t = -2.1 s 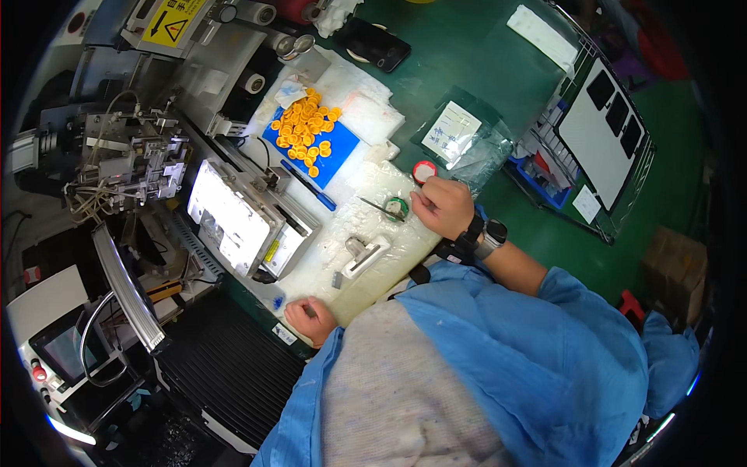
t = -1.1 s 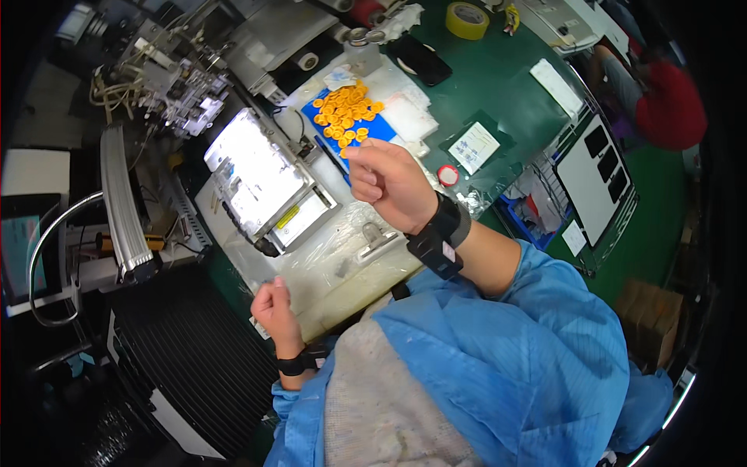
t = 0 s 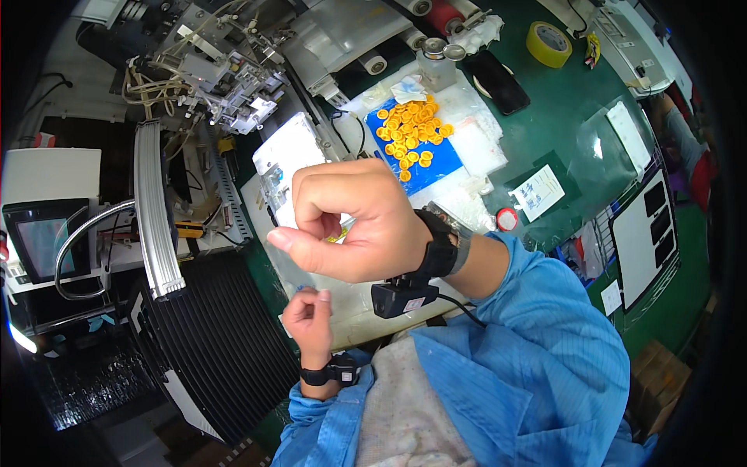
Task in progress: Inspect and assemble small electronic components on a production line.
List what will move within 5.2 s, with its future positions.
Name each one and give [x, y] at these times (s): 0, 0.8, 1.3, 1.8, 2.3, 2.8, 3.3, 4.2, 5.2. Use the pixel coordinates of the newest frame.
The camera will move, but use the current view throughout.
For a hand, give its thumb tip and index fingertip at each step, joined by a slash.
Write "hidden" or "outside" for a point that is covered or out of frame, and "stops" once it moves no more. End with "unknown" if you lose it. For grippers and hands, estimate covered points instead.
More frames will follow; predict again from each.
left hand: [328, 293]/[323, 305] [339, 298]/[336, 318] [337, 298]/[335, 317] [337, 300]/[337, 311] [337, 297]/[335, 316] [338, 297]/[336, 316] [338, 296]/[336, 316] [410, 305]/[394, 290] [405, 304]/[394, 296]
right hand: [284, 245]/[328, 239] [380, 156]/[394, 200] [377, 138]/[380, 190] [289, 223]/[321, 215] [291, 211]/[318, 205] [294, 200]/[322, 195] [295, 193]/[325, 190] [293, 200]/[333, 196] [294, 203]/[336, 198]

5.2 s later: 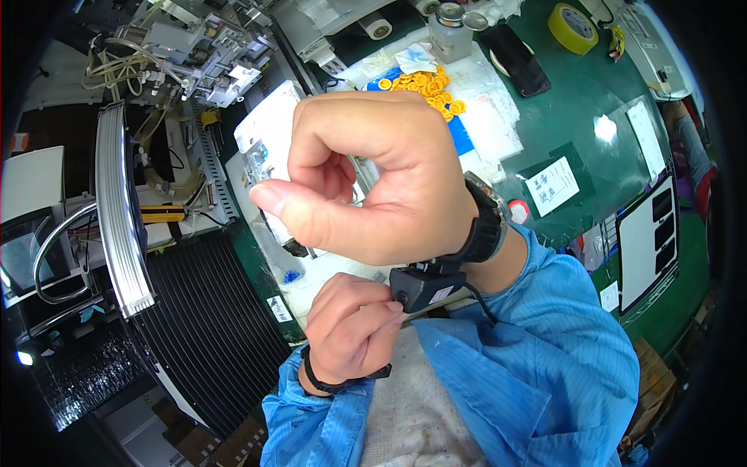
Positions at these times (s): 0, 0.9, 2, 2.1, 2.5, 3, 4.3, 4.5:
left hand: [405, 309]/[394, 305] [405, 307]/[392, 301] [444, 328]/[414, 313] [448, 330]/[418, 316] [455, 334]/[422, 318] [431, 313]/[393, 319] [357, 268]/[348, 292] [358, 269]/[350, 292]
right hand: [271, 209]/[328, 197] [270, 203]/[322, 195] [274, 220]/[324, 222] [276, 221]/[327, 224] [289, 236]/[335, 218] [316, 189]/[355, 199] [454, 22]/[457, 89] [454, 26]/[459, 86]

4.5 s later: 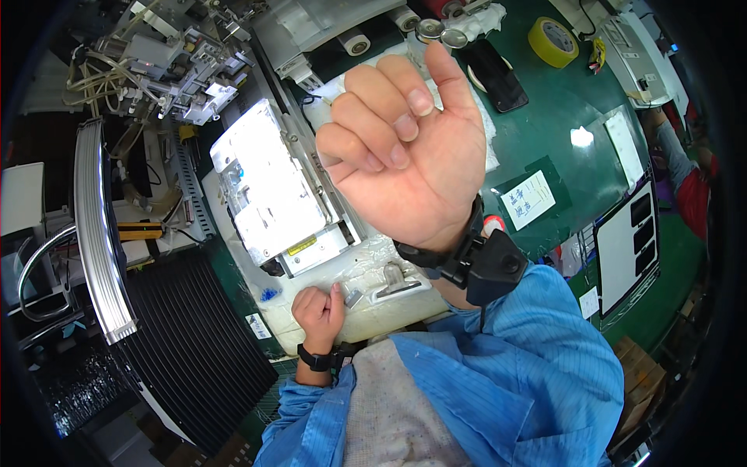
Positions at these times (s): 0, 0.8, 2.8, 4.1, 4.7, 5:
right hand: [433, 47]/[436, 112] [442, 44]/[436, 111] [450, 48]/[443, 112] [381, 54]/[372, 119] [249, 199]/[271, 196] [248, 209]/[264, 202]

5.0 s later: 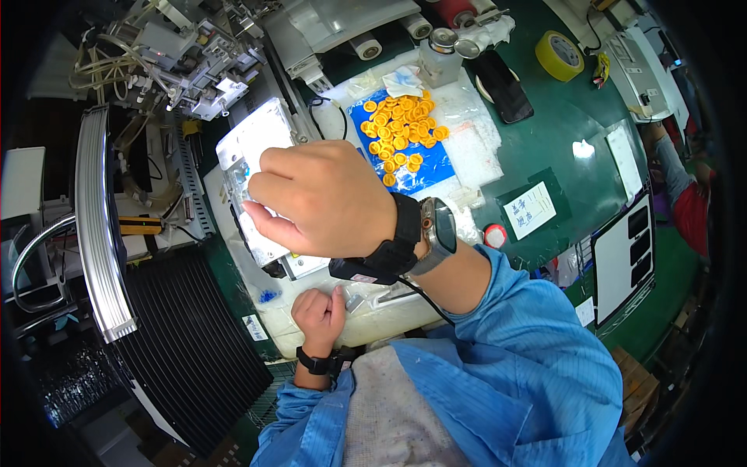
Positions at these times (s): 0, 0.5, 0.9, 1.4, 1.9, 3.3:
left hand: [336, 289]/[329, 310] [336, 292]/[329, 310] [334, 294]/[329, 308] [330, 296]/[332, 298] [330, 296]/[333, 294] [335, 293]/[331, 308]
right hand: [257, 209]/[274, 203] [254, 233]/[268, 222] [251, 243]/[268, 228] [251, 246]/[267, 234] unknown

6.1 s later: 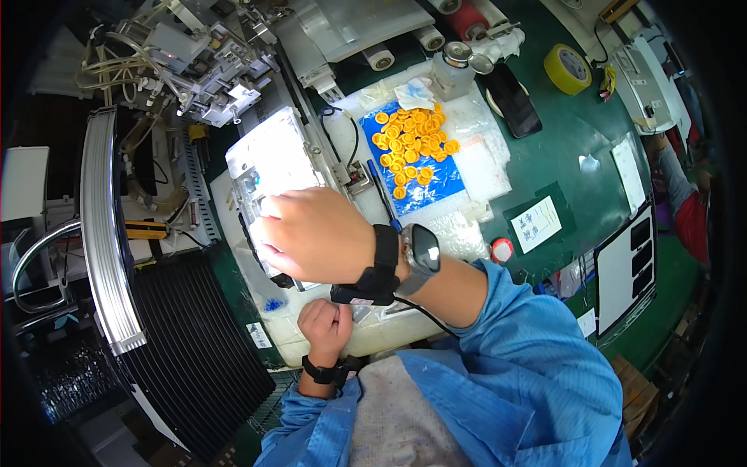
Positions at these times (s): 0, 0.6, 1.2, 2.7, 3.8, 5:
left hand: [341, 303]/[335, 321] [347, 301]/[339, 319] [348, 302]/[339, 320] [348, 305]/[343, 295] stops
right hand: [268, 249]/[280, 240] [287, 260]/[293, 220] [293, 256]/[294, 214] [274, 278]/[280, 267] [271, 278]/[279, 266] unknown

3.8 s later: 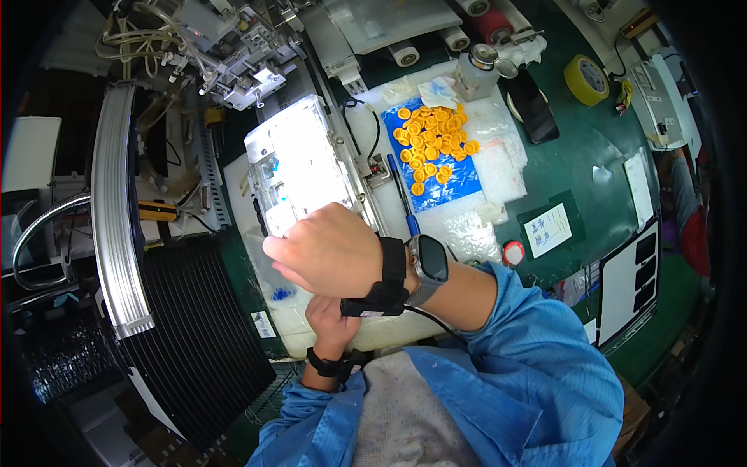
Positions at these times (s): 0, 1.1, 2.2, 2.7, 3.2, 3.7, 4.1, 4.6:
dark metal tweezers: hidden hidden [465, 261] [465, 261] [462, 261] [458, 304] [439, 307] [417, 309]
left hand: [354, 297]/[354, 287] [356, 296]/[352, 286] [355, 296]/[343, 311] [359, 313]/[350, 313] [389, 314]/[381, 309] [397, 316]/[391, 298] stops

